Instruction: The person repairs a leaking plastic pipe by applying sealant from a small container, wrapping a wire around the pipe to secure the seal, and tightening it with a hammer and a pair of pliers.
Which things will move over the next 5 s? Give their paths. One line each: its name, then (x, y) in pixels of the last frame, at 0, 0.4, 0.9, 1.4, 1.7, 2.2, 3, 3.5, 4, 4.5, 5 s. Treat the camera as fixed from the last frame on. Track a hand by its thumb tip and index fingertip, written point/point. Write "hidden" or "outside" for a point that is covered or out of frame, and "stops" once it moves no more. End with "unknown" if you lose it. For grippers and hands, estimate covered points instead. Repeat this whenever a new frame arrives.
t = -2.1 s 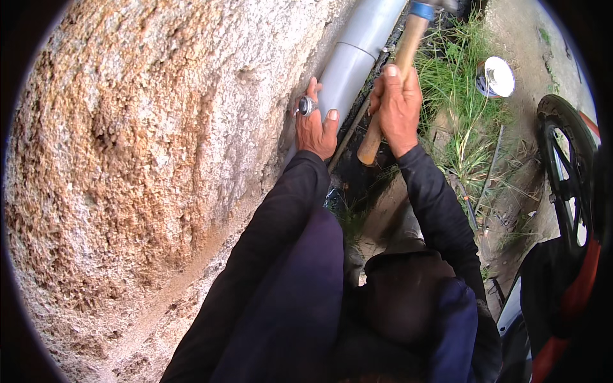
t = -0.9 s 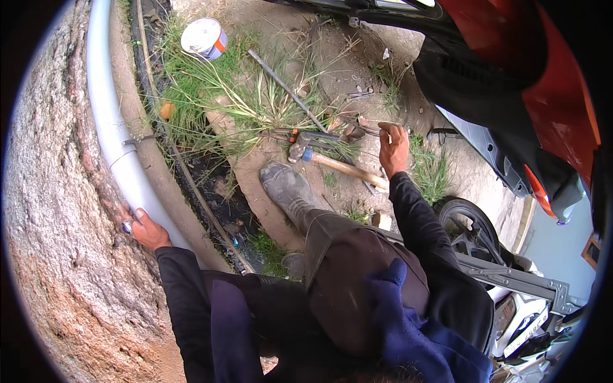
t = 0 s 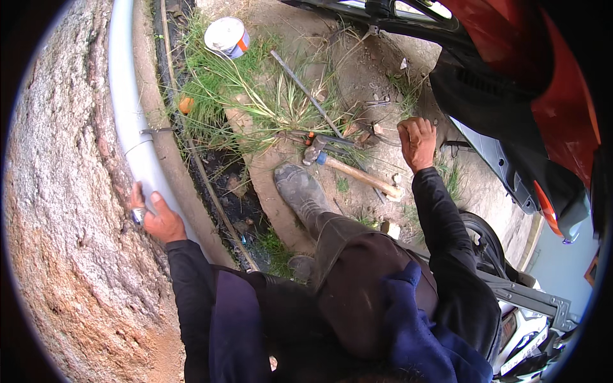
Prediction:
thin metal tie wire: (388, 140) (303, 189) (235, 238) (201, 319) (237, 331) (144, 343) (236, 349) (246, 347) (230, 347) (206, 336) (202, 329)
left hand: (157, 193)/(145, 184) (276, 170)/(276, 158) (211, 269)/(212, 252) (202, 347)/(190, 340) (238, 347)/(230, 342) (188, 366)/(185, 341) (254, 354)/(254, 351) (270, 367)/(258, 380) (249, 351)/(248, 347) (230, 352)/(232, 343) (214, 344)/(220, 332)
right hand: (398, 125)/(401, 124) (325, 193)/(315, 183) (277, 178)/(267, 176) (165, 273)/(134, 289) (227, 322)/(224, 320) (161, 359)/(155, 346) (254, 353)/(252, 354) (239, 347)/(238, 350) (216, 352)/(213, 356) (177, 338)/(171, 338) (191, 339)/(184, 337)

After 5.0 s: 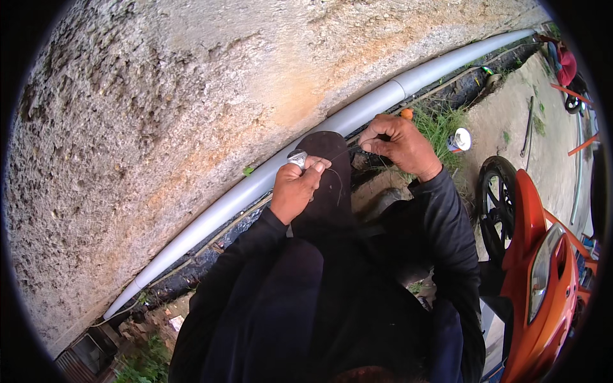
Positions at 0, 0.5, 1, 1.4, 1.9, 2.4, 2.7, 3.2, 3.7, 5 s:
thin metal tie wire: (345, 153) (341, 154) (362, 105) (380, 122) (392, 169) (364, 182) (360, 176) (402, 185) (416, 169) (376, 76)
left hand: (322, 163)/(328, 168) (334, 139)/(342, 146) outside unknown
right hand: (364, 147)/(362, 141) (350, 143)/(346, 123) (395, 151)/(377, 123) (426, 145)/(419, 135) (502, 151)/(490, 159) (448, 183)/(452, 192) (445, 177)/(448, 179) (461, 174)/(463, 167) (448, 136)/(446, 123) (398, 67)/(398, 70)

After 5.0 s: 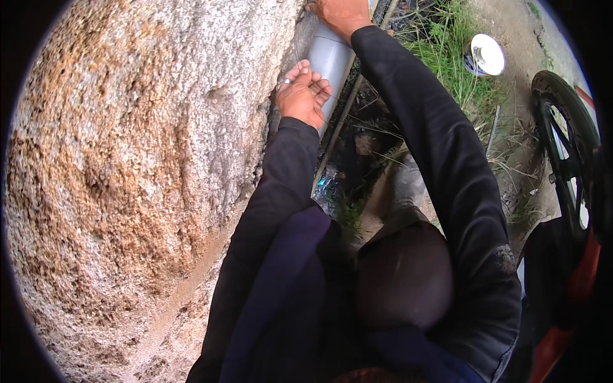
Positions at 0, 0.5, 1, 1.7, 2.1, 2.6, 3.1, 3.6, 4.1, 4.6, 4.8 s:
thin metal tie wire: (299, 43) (318, 55) (336, 46) (309, 39) (299, 34) (301, 49) (309, 52) (313, 50) (318, 51) (319, 49) (325, 52)
left hand: (303, 67)/(307, 63) (326, 76)/(320, 67) (321, 62)/(320, 59) (308, 60)/(312, 59) (294, 60)/(303, 57) (304, 79)/(303, 73) (307, 82)/(306, 74) (317, 81)/(319, 73) (325, 83)/(327, 73) (323, 83)/(327, 72) (330, 79)/(331, 68)
right hand: (319, 3)/(325, 5) (351, 19)/(348, 17) (343, 29)/(340, 30) (329, 10)/(333, 12) (317, 2)/(323, 4) (319, 19)/(323, 22) (315, 8)/(321, 9) (318, 19)/(320, 19) (322, 17)/(324, 18) (322, 9)/(328, 13) (327, 33)/(332, 35)

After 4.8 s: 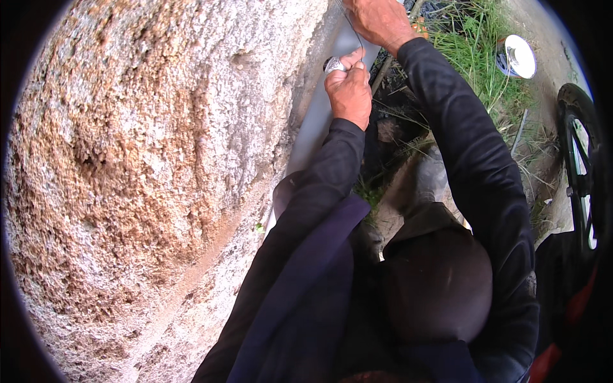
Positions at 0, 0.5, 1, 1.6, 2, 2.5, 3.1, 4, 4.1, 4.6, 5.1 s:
thin metal tie wire: (355, 31) (366, 27) (352, 28) (353, 34) (354, 35) (363, 37) (349, 23) (358, 35) (358, 34) (349, 24) (344, 20)
left hand: (361, 59)/(361, 48) (390, 69)/(390, 69) (369, 80)/(369, 78) (356, 91)/(356, 82) (357, 90)/(358, 81) (379, 86)/(379, 84) (372, 93)/(369, 81) (374, 62)/(366, 56) (373, 59)/(363, 52) (355, 43)/(351, 37) (337, 39)/(342, 30)
right hand: (357, 12)/(362, 14) (380, 45)/(375, 46) (381, 44)/(381, 43) outside (383, 44)/(378, 36) (387, 68)/(381, 74) (355, 44)/(353, 43) outside/(366, 2) outside/(365, 1) (357, 2)/(364, 4) outside

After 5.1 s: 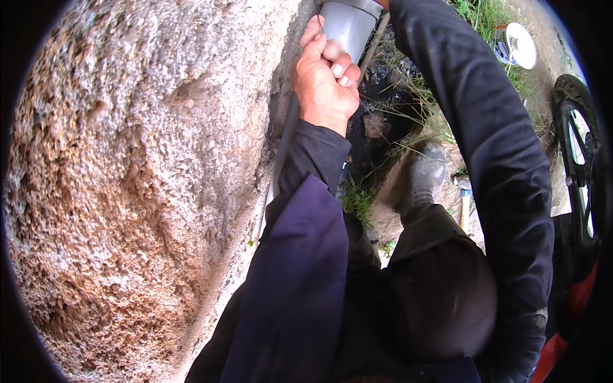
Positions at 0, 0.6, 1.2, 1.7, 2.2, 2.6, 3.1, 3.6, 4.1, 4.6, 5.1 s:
thin metal tie wire: (321, 10) (311, 14) (305, 15) (307, 15) (301, 15) (303, 18) (305, 16) (307, 16) (318, 21) (326, 8) (347, 12)
left hand: (314, 33)/(319, 21) (306, 32)/(312, 20) (304, 28)/(310, 16) (306, 28)/(309, 16) (303, 25)/(305, 15) (310, 31)/(307, 18) (306, 27)/(307, 15) (307, 25)/(307, 16) (315, 31)/(316, 19) (357, 47)/(359, 41) (385, 59)/(384, 57)
right hand: outside outside outside outside (331, 1)/outside outside outside outside outside (344, 18)/(351, 18) (374, 48)/(361, 40)

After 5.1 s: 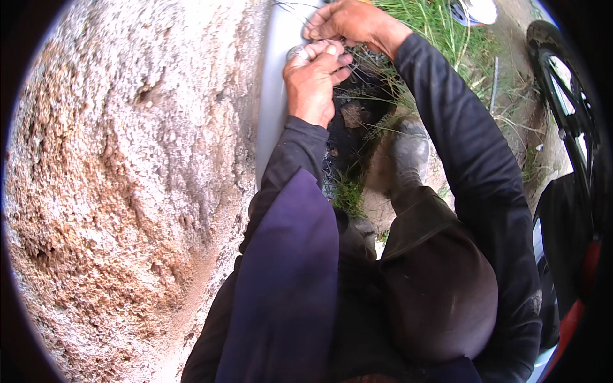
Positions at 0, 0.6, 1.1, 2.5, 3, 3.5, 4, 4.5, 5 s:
thin metal tie wire: (292, 12) (289, 13) (288, 12) (285, 9) (273, 14) (281, 14) (299, 14) (300, 11) (293, 8)
left hand: (333, 45)/(333, 44) (329, 63)/(322, 48) (335, 66)/(327, 63) (307, 29)/(309, 30) (291, 48)/(292, 48) (298, 66)/(300, 52) (293, 42)/(285, 9) (291, 25)/(284, 5) (292, 19)/outside
right hand: (326, 40)/(314, 34) (325, 17)/(323, 17) (327, 23)/(306, 28) (327, 41)/(331, 48) (273, 7)/(266, 9) (311, 11)/(319, 9) (306, 42)/(304, 47) (323, 13)/(327, 9) (319, 18)/(326, 16)

